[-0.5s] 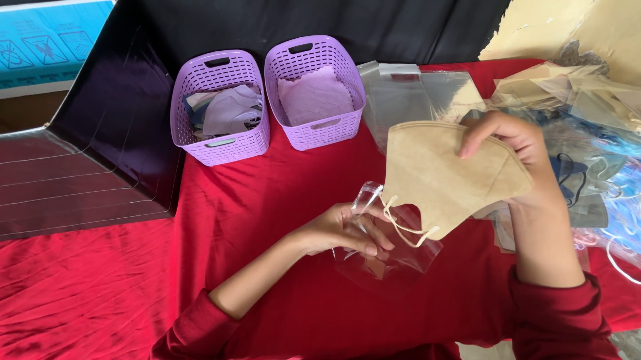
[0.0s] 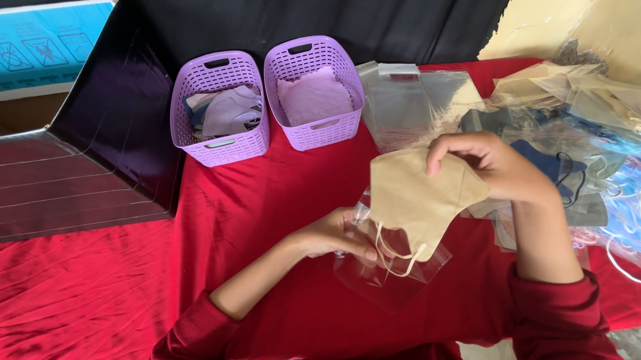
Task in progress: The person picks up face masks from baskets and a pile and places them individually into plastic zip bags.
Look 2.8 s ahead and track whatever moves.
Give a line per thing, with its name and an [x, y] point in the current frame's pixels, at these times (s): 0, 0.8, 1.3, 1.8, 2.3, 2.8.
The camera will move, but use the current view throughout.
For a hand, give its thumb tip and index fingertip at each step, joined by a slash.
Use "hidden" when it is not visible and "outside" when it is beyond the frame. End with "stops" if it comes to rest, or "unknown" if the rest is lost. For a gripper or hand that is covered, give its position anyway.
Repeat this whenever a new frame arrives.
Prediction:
beige face mask: [421, 195] [429, 172] [411, 200] [404, 230] [391, 234] [381, 235]
clear plastic bag: [393, 255] [381, 217] [376, 221] [376, 242] stops
left hand: [372, 260]/[386, 238] [372, 211]/[388, 211] [370, 220]/[384, 214] [365, 227]/[369, 227] [375, 224]/[380, 227] [372, 216]/[378, 218]
right hand: [434, 181]/[432, 179] [435, 167]/[437, 158] [418, 189]/[414, 184] [399, 215]/[386, 206] [384, 206]/[374, 189] [378, 195]/[371, 182]

